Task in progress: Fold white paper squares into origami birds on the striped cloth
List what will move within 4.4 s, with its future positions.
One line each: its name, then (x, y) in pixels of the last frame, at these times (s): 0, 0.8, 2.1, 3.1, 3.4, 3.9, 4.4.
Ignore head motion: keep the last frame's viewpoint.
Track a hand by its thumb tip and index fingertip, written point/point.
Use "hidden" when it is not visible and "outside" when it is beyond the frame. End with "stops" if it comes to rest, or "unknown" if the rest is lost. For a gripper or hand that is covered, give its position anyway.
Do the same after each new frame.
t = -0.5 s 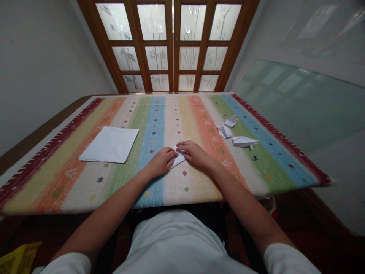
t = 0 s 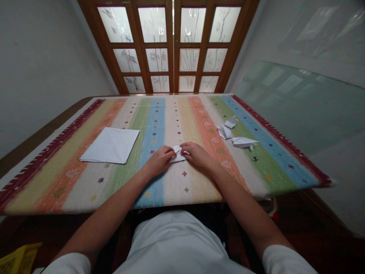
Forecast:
left hand: (171, 156)/(177, 158) (176, 162)/(175, 164) (172, 158)/(173, 158) stops

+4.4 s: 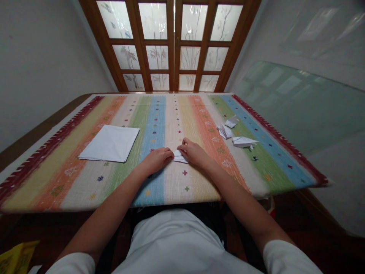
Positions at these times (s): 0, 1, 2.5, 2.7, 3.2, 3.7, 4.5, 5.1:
partly folded white origami paper: (179, 156) (180, 156) (180, 157) (180, 156) (180, 157) (180, 157) (184, 155) (187, 155)
left hand: (170, 158)/(173, 161) (169, 158)/(175, 159) (169, 155)/(171, 156) (169, 157)/(171, 158) (168, 158)/(172, 159) (169, 158)/(172, 159) (176, 158)/(179, 159) (177, 159)/(184, 156)
right hand: (180, 150)/(178, 152) (182, 151)/(179, 151) (183, 156)/(182, 155) (183, 156)/(182, 156) (183, 156)/(182, 157) (184, 154)/(182, 156) (185, 151)/(183, 151) (190, 151)/(185, 150)

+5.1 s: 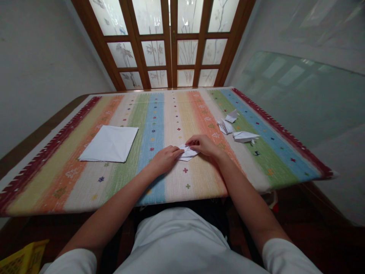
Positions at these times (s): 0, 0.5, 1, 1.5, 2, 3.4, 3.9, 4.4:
left hand: (177, 156)/(184, 153) (178, 156)/(184, 152) (178, 156)/(185, 153) (176, 155)/(180, 154) (176, 155)/(180, 154) (175, 156)/(180, 154) (178, 156)/(179, 146) (177, 153)/(176, 152)
right hand: (191, 148)/(185, 147) (193, 148)/(189, 148) (185, 150)/(185, 152) (186, 155)/(185, 152) (188, 155)/(186, 152) (183, 158)/(180, 152) (188, 153)/(180, 144) (187, 157)/(181, 144)

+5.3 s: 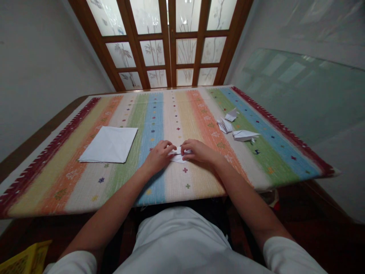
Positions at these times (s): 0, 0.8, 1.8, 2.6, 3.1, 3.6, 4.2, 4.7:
left hand: (172, 155)/(176, 152) (176, 159)/(176, 162) (173, 158)/(174, 158) (175, 158)/(175, 159) (173, 152)/(173, 148) (174, 152)/(175, 152) (170, 156)/(176, 156) (171, 156)/(177, 155)
right hand: (183, 158)/(181, 158) (182, 158)/(184, 161) (183, 154)/(182, 156) (183, 155)/(182, 158) (178, 148)/(176, 149) (180, 153)/(178, 152) (181, 154)/(179, 155) (184, 150)/(180, 152)

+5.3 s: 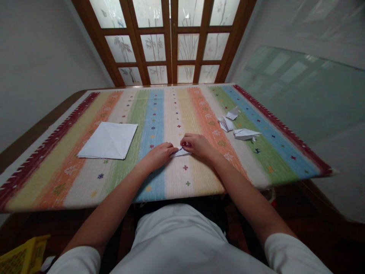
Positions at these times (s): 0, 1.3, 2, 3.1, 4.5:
left hand: (170, 153)/(178, 153) (167, 154)/(172, 156) (166, 156)/(169, 156) (171, 154)/(171, 154) (179, 151)/(177, 154)

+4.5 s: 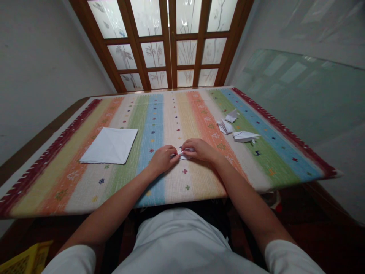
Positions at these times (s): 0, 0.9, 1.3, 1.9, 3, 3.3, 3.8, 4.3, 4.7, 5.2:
partly folded white origami paper: (182, 155) (181, 155) (182, 154) (176, 139) (177, 144) (176, 145) (176, 144) (176, 146) (176, 147) (173, 141)
left hand: (179, 155)/(178, 158) (178, 154)/(180, 153) (183, 155)/(182, 154) (172, 141)/(168, 136) (177, 145)/(176, 147) (176, 144)/(172, 148) (172, 146)/(173, 143) (176, 145)/(169, 142) (175, 145)/(172, 146) (174, 141)/(174, 146)
right hand: (183, 153)/(181, 154) (182, 152)/(180, 152) (182, 154)/(181, 154) (185, 141)/(184, 136) (177, 144)/(183, 141) (177, 144)/(182, 143) (179, 147)/(178, 144) (176, 144)/(181, 139) (176, 144)/(182, 140) (177, 149)/(171, 146)

